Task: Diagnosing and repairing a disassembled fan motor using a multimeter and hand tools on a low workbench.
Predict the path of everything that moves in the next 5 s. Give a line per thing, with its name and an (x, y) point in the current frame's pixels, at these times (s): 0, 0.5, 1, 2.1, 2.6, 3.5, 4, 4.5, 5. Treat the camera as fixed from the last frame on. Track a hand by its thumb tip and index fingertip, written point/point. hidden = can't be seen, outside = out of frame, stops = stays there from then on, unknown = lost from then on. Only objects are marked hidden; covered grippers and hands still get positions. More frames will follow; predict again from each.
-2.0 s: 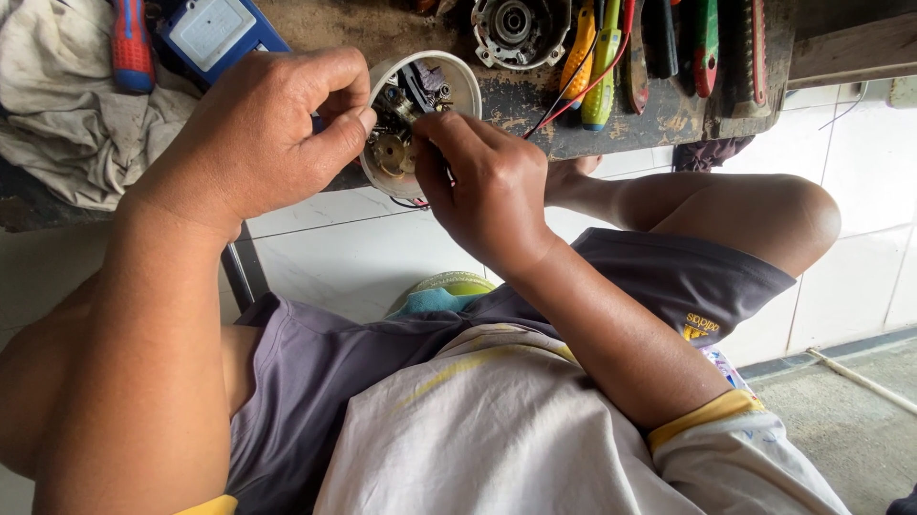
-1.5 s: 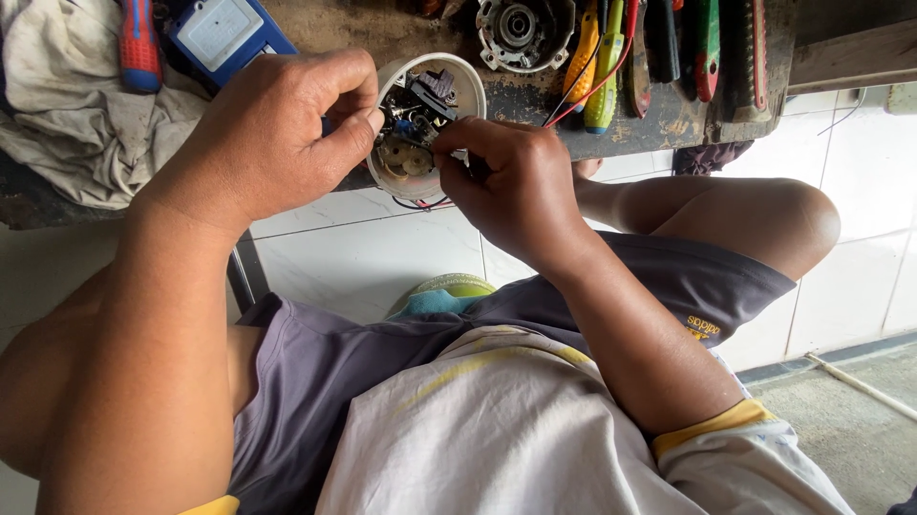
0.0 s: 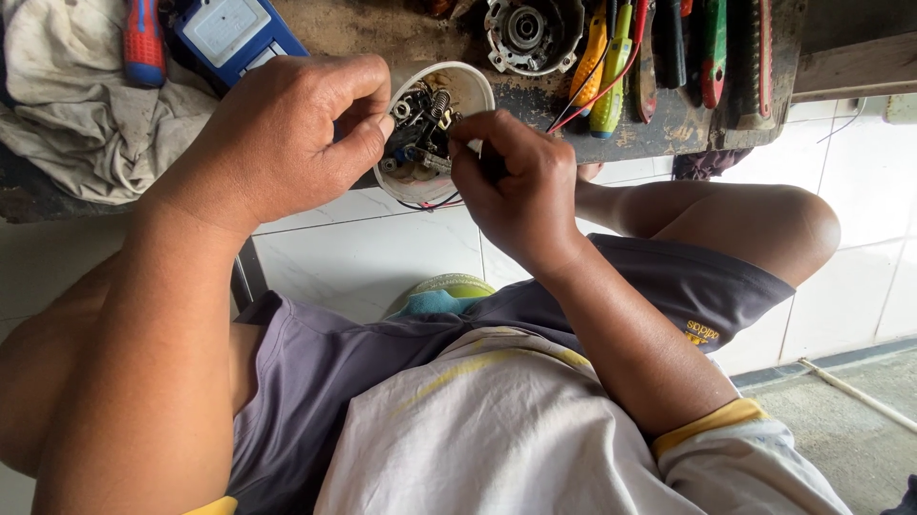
red and blue screwdriver handle: (143, 40) (143, 40) (143, 40) (143, 40) (143, 40) (143, 40) (121, 34) (171, 44) (286, 69)
white plastic cup of small parts: (434, 134) (424, 134) (420, 137) (412, 138) (408, 139) (399, 135) (385, 152) (371, 169) (383, 140)
left hand: (377, 126)/(359, 128) (372, 120)/(356, 124) (371, 122)/(360, 129) (369, 119)/(354, 127) (360, 114)/(347, 125) (354, 113)/(345, 129) (356, 127)/(360, 87) (342, 124)/(348, 100) (348, 114)/(340, 108)
right hand: (458, 148)/(454, 138) (451, 127)/(446, 113) (452, 127)/(447, 116) (455, 123)/(447, 111) (448, 135)/(442, 123) (610, 11)/outside outside outside unknown

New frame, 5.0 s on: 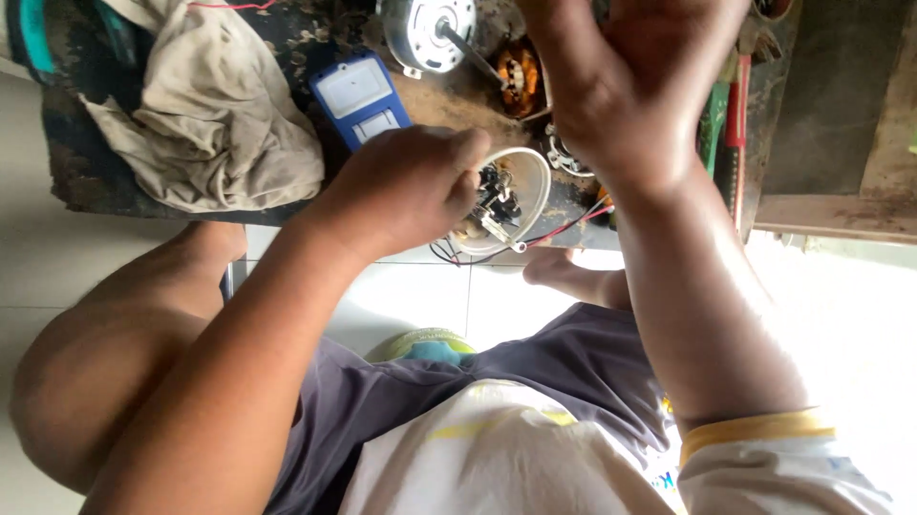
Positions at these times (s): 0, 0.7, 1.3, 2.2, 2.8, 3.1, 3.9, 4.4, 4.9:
red and blue screwdriver handle: (391, 120) (574, 193) (608, 194) (671, 188) (662, 190) (671, 190) (527, 121) (415, 96) (379, 60)
red screwdriver shaft: hidden (512, 175) (526, 173) (550, 170) (546, 173) (550, 173) (512, 171) (485, 170) (612, 194)
left hand: (461, 172)/(454, 165) (464, 177)/(458, 177) (470, 156)/(462, 174) (480, 161)/(497, 151) (493, 163)/(497, 167) (493, 163)/(495, 167) (480, 51)/(478, 35) outside outside

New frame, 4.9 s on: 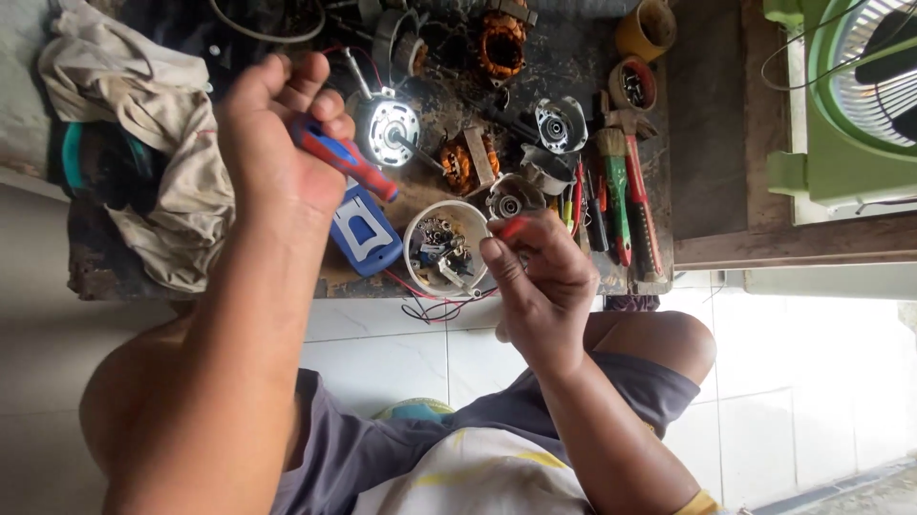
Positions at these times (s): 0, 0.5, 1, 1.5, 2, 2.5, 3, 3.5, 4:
red and blue screwdriver handle: (344, 159) (305, 216) hidden hidden hidden hidden hidden (236, 281) (256, 299)
red screwdriver shaft: (512, 227) (475, 202) (393, 156) (375, 159) (357, 153) (319, 173) (309, 168) (300, 163) (295, 162)
left hand: (268, 65)/(284, 56) (344, 100)/(338, 93) (342, 153)/(337, 148) (336, 164)/(333, 160) (317, 176)/(321, 153) (229, 102)/(196, 70) (231, 107)/(186, 68) (324, 249)/(330, 244) (344, 279)/(338, 246)
right hand: (480, 248)/(488, 232) (445, 214)/(461, 207) (403, 173)/(392, 152) (395, 167)/(379, 156) (380, 160)/(363, 145) (325, 168)/(336, 161) (321, 141)/(320, 128) (314, 137)/(303, 141) (317, 132)/(314, 140)

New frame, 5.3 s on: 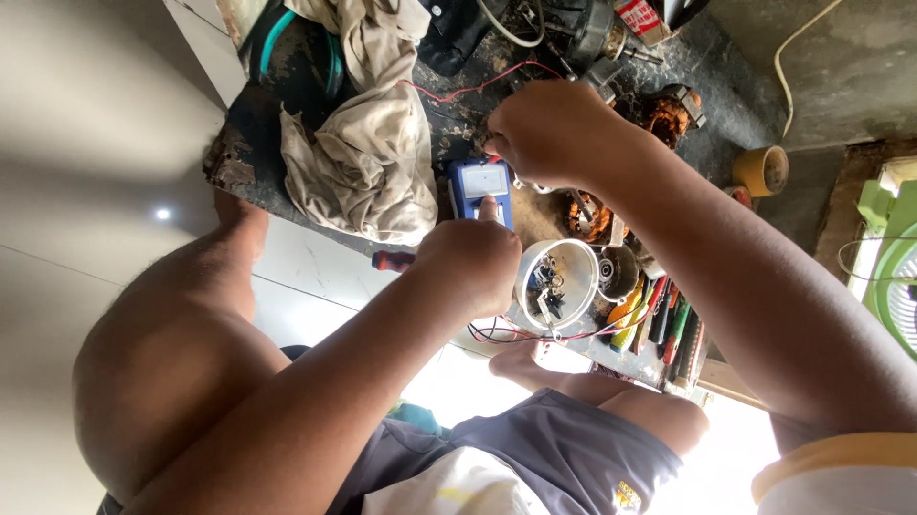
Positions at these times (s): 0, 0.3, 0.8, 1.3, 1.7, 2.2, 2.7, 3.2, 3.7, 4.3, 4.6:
red and blue screwdriver handle: (393, 260) (395, 260) (396, 264) (400, 264) (467, 243) (584, 208) (603, 227) (611, 235) (609, 232) (607, 225) (611, 236)
red screwdriver shaft: (494, 157) (495, 157) (499, 157) (506, 140) (615, 171) (555, 254) (540, 263) (547, 272) (623, 307) (579, 280) (548, 265)
left hand: (488, 279)/(480, 243) (484, 275)/(484, 237) (484, 279)/(483, 237) (489, 278)/(493, 233) (569, 124)/(567, 107) (550, 59)/(590, 79) (560, 71)/(614, 94) (571, 80)/(626, 105) (551, 78)/(614, 99) (541, 66)/(619, 83) (565, 79)/(622, 92)
right hand: (497, 146)/(519, 152) (501, 151)/(523, 152) (502, 150)/(532, 156) (511, 132)/(554, 150) (627, 212)/(630, 204) (589, 300)/(593, 285) (572, 315)/(578, 297) (582, 322)/(588, 307) (678, 349)/(702, 346) (635, 327)/(640, 322) (592, 303)/(598, 301)

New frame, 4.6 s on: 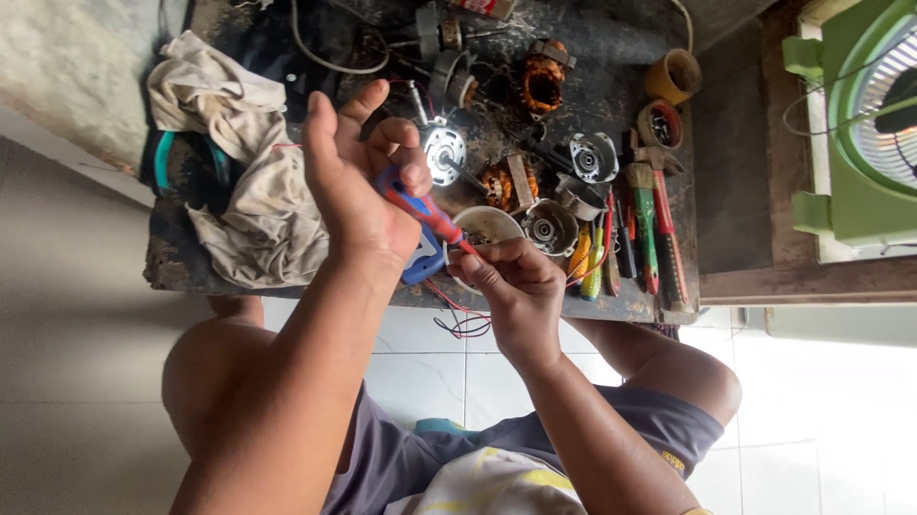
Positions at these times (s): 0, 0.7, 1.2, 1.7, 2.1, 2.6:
red and blue screwdriver handle: (415, 203) (374, 149) (353, 122) stops
red screwdriver shaft: (470, 250) (378, 164) (297, 89) (297, 89) hidden hidden
dirty beige rag: (246, 164) (246, 164) (285, 144) (325, 160) (302, 163) (299, 169)
left hand: (311, 107)/(377, 92) (399, 119)/(376, 77) (336, 204)/(317, 179) (384, 197)/(392, 186) (388, 211)/(391, 180) (392, 221)/(392, 189)
right hand: (473, 264)/(480, 260) (496, 316)/(513, 272) (511, 314)/(524, 284) (407, 279)/(407, 246) (404, 276)/(403, 242) (402, 270)/(399, 230)

